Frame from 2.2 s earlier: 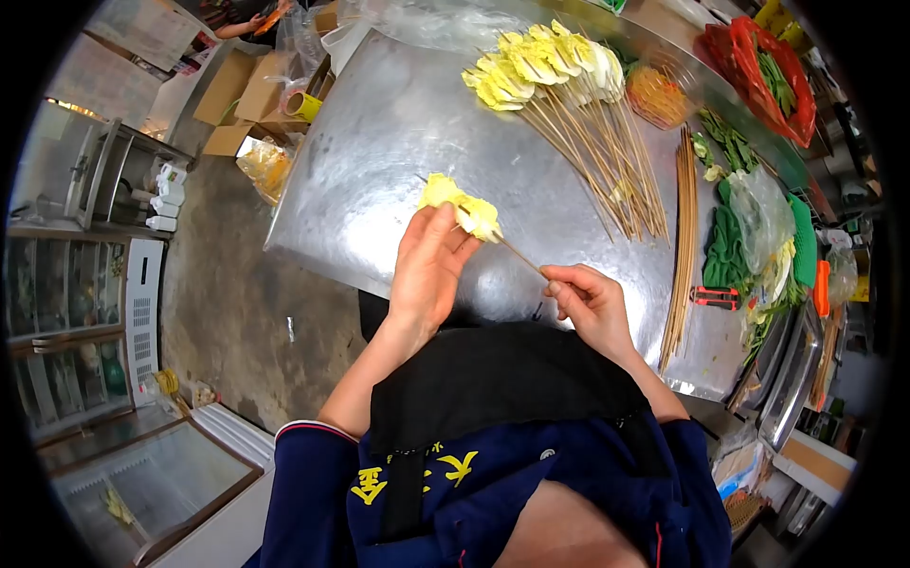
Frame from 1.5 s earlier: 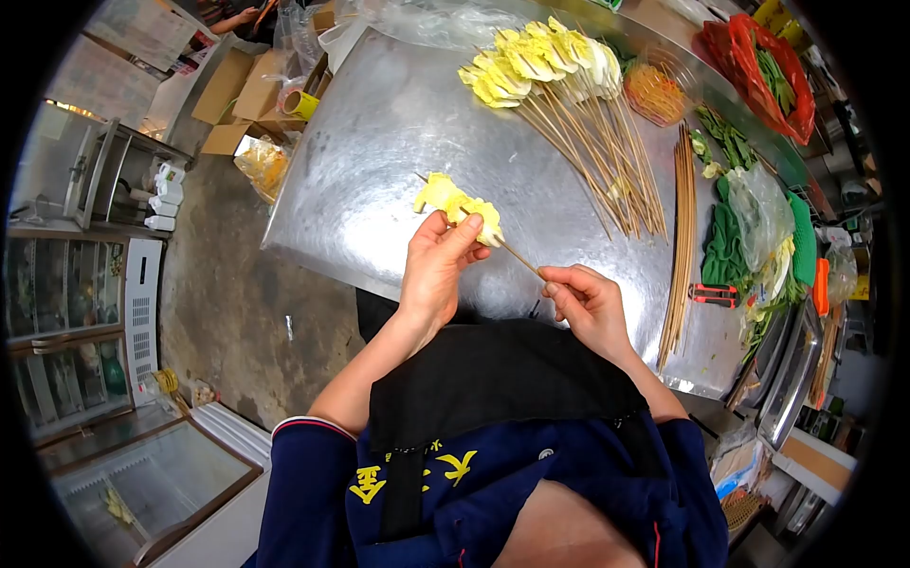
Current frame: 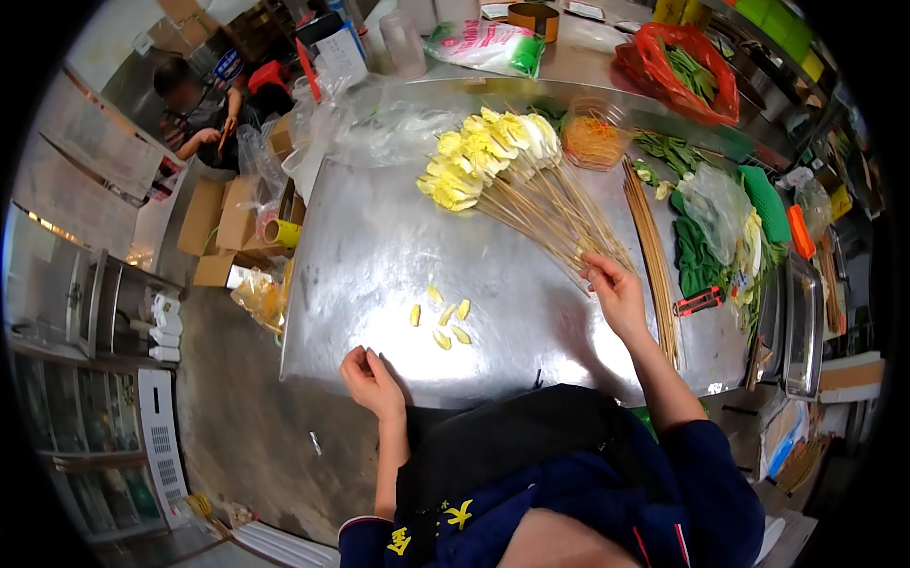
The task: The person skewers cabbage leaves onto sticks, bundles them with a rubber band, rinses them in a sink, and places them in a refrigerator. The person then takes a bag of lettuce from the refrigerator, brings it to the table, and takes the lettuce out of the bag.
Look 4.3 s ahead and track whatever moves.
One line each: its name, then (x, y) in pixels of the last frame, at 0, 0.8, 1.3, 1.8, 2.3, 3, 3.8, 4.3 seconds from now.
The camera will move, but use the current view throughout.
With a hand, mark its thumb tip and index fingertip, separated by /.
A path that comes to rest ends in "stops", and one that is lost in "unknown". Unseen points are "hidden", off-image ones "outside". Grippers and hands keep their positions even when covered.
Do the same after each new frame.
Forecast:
handful of cabbage scraps: (442, 317) (442, 317) (442, 317) (442, 317) (500, 317) (584, 316) hidden hidden
right hand: (593, 271)/(585, 258) (581, 263)/(608, 218) (581, 269)/(605, 221) (484, 363)/(478, 313) (419, 338)/(419, 320) (591, 287)/(576, 291) (580, 258)/(572, 253) (586, 260)/(587, 260)

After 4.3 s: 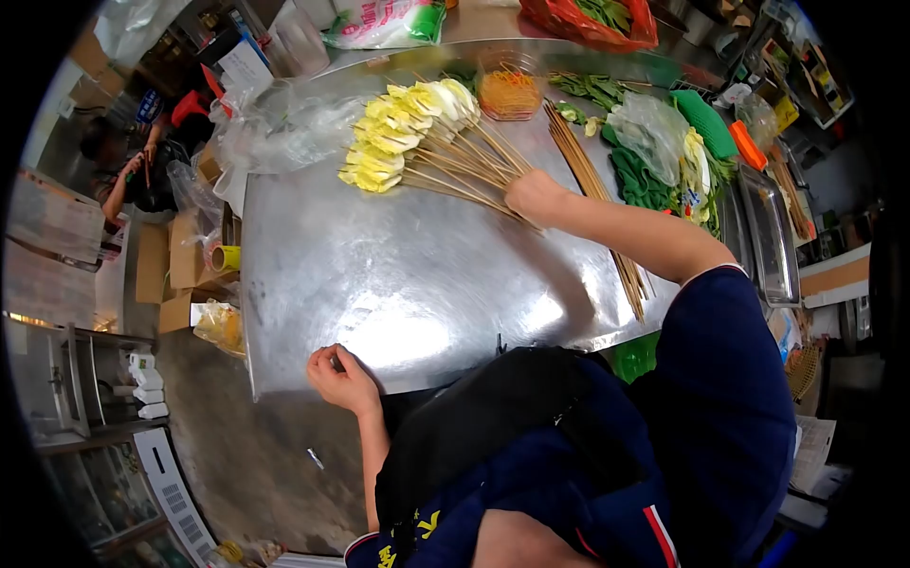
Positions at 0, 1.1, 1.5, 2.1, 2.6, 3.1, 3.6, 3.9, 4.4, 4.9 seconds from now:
handful of cabbage scraps: hidden hidden hidden hidden (550, 199) (646, 118) outside stops
loose cabbage leaf: hidden hidden hidden hidden (530, 207) (626, 98) hidden hidden hidden hidden
left hand: (340, 350)/(336, 352) (344, 349)/(340, 349) (345, 348)/(340, 347) (346, 346)/(340, 347) (344, 346)/(342, 349) (345, 346)/(342, 347) (342, 346)/(338, 348) (402, 289)/(395, 287) (481, 180)/(487, 194) (487, 212)/(476, 214)
right hand: (524, 205)/(526, 205) (539, 223)/(538, 222) (547, 218)/(546, 215) (552, 215)/(538, 205) (548, 196)/(542, 195) (647, 89)/(643, 87) outside (572, 111)/(560, 91) (508, 199)/(515, 164) (488, 268)/(487, 237)

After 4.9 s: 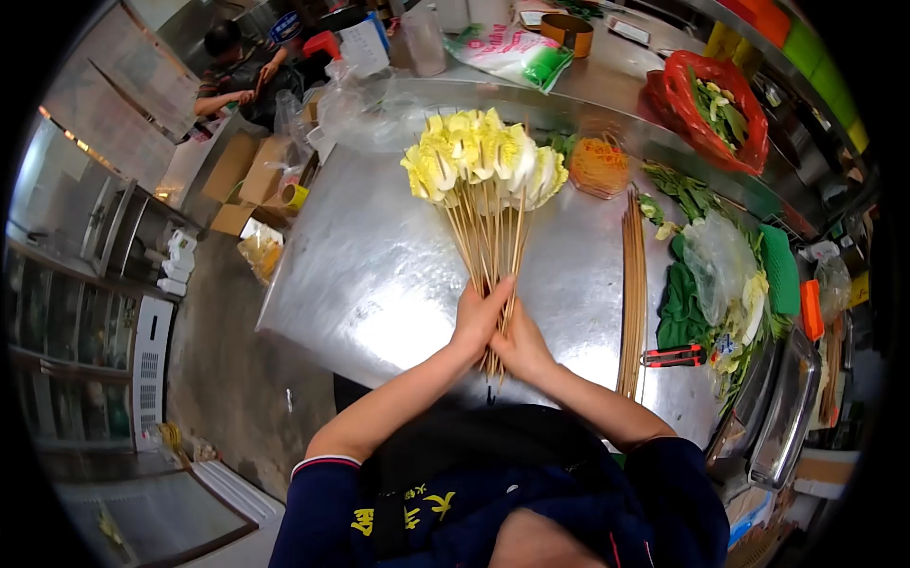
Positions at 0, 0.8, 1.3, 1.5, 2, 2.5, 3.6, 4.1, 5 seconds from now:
large bunch of cabbage skewers: (486, 202) (361, 276) (370, 274) (372, 275) (358, 277) (339, 295) (337, 295) (337, 290) (331, 296)
small bunch of cabbage skewers: hidden hidden hidden hidden (373, 267) (395, 252) (446, 246) (429, 256) (429, 256)
few cabbage skewers: hidden hidden hidden hidden hidden hidden hidden (351, 284) (362, 212)
left hand: (508, 278)/(502, 274) (388, 338)/(397, 333) (385, 336)/(398, 329) (382, 337)/(394, 328) (379, 342)/(391, 333) (374, 339)/(382, 344) (362, 337)/(367, 354) (359, 338)/(372, 350) (361, 343)/(376, 353)
right hand: (486, 326)/(503, 299) (388, 373)/(416, 351) (385, 311)/(390, 302) (385, 312)/(392, 296) (379, 314)/(384, 298) (393, 297)/(397, 288) (455, 281)/(472, 264) (366, 327)/(375, 324) (369, 283)/(364, 266)

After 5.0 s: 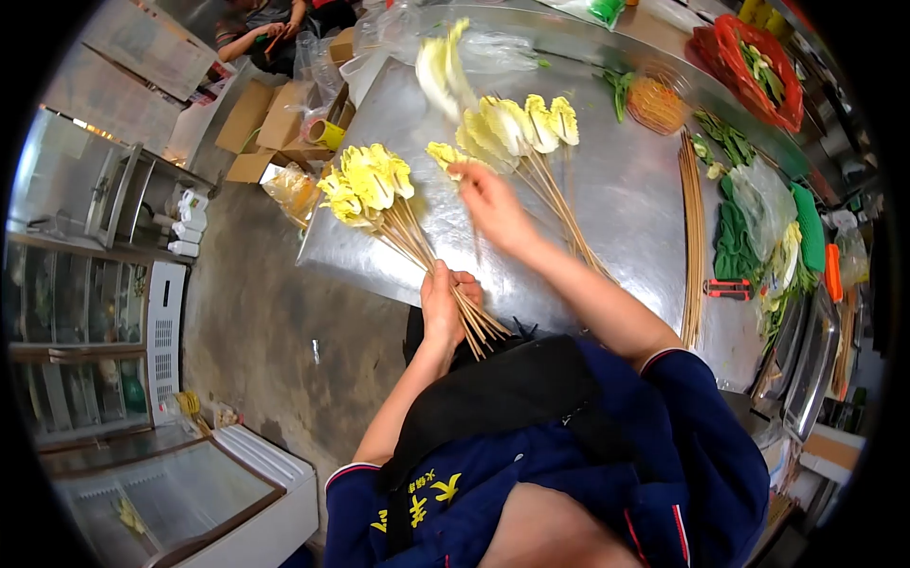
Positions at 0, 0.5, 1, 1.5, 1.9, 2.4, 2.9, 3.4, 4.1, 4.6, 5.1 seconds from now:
large bunch of cabbage skewers: (391, 217) (384, 218) (360, 190) (318, 188) (393, 153) (435, 185) (453, 95) (425, 111) (451, 85) (407, 124) (397, 168)
small bunch of cabbage skewers: (526, 160) (536, 163) (532, 162) (555, 147) (567, 156) stops
few cabbage skewers: (455, 111) (548, 142) hidden hidden hidden hidden hidden hidden hidden hidden hidden
left hand: (439, 262)/(453, 273) (431, 258)/(440, 283) (421, 250)/(431, 272) (374, 248)/(380, 270) (456, 222)/(448, 217) (478, 244)/(470, 227) (502, 280)/(503, 278) (481, 238)/(484, 238) (509, 261)/(507, 260) (484, 253)/(487, 283) (469, 231)/(455, 218)
right hand: (462, 187)/(453, 171) (564, 183)/(577, 153) (571, 221)/(575, 201) (596, 207)/(605, 200) (496, 253)/(492, 169) (421, 267)/(420, 235) (435, 151)/(460, 188) (409, 219)/(424, 208) (451, 157)/(469, 194) (409, 231)/(410, 235) (416, 256)/(415, 222)

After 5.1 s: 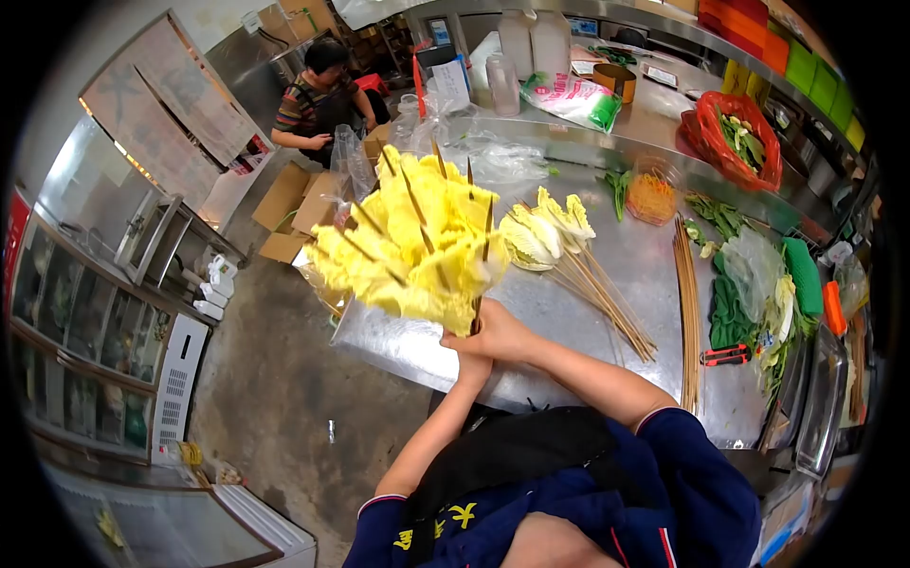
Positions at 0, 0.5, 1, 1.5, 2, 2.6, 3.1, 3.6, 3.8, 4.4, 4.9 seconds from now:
large bunch of cabbage skewers: (431, 270) (485, 212) (473, 216) (370, 257) (371, 245) (347, 257) (393, 274) (410, 270) (417, 269) (428, 262) (430, 256)
left hand: (488, 324)/(476, 314) (495, 332)/(515, 352) (511, 324)/(508, 351) (448, 281)/(452, 306) (438, 277)/(450, 307) (424, 310)/(433, 347) (453, 342)/(464, 372) (461, 346)/(466, 376) (464, 343)/(469, 375) (468, 341)/(473, 372) (474, 338)/(475, 370)
right hand: (445, 341)/(444, 314) (468, 287)/(483, 303) (477, 306)/(479, 317) (671, 175)/(671, 171) (661, 167)/(665, 168) (666, 146)/(660, 134) (442, 254)/(440, 243) (439, 216)/(450, 219) (439, 217)/(449, 224) (453, 225)/(478, 227) (455, 210)/(474, 208)

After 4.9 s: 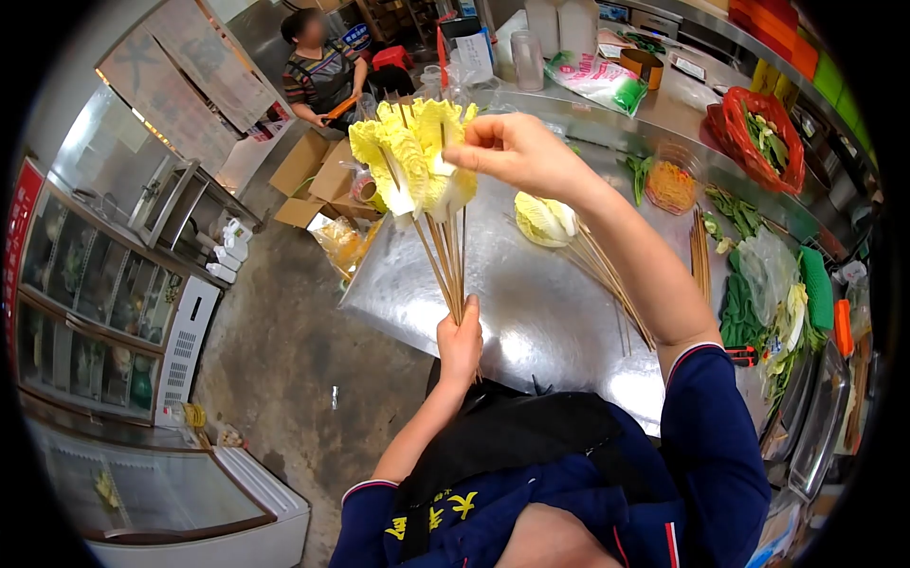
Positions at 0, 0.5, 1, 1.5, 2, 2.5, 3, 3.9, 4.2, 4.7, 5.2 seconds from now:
large bunch of cabbage skewers: (431, 213) (445, 219) (397, 216) (305, 252) (274, 303) (286, 282) (283, 293) (272, 243) (221, 331) (211, 282) (223, 319)
yellow rubber band: hidden hidden hidden hidden hidden (486, 222) hidden hidden (402, 321) (406, 317) (409, 313)
left hand: (471, 297)/(471, 330) (477, 303)/(475, 335) (455, 293)/(453, 329) (367, 264)/(389, 301) (319, 289)/(348, 317) (361, 290)/(386, 322) (338, 291)/(365, 325) (348, 319)/(373, 351) (294, 330)/(328, 360) (308, 319)/(345, 354) (297, 314)/(331, 344)
right hand: (450, 160)/(471, 162) (454, 135)/(463, 138) (513, 149)/(495, 120) (472, 357)/(464, 297) (431, 355)/(423, 287) (476, 242)/(462, 205) (433, 354)/(418, 315) (447, 368)/(431, 343) (403, 347)/(372, 322) (431, 340)/(414, 357) (410, 335)/(387, 304)

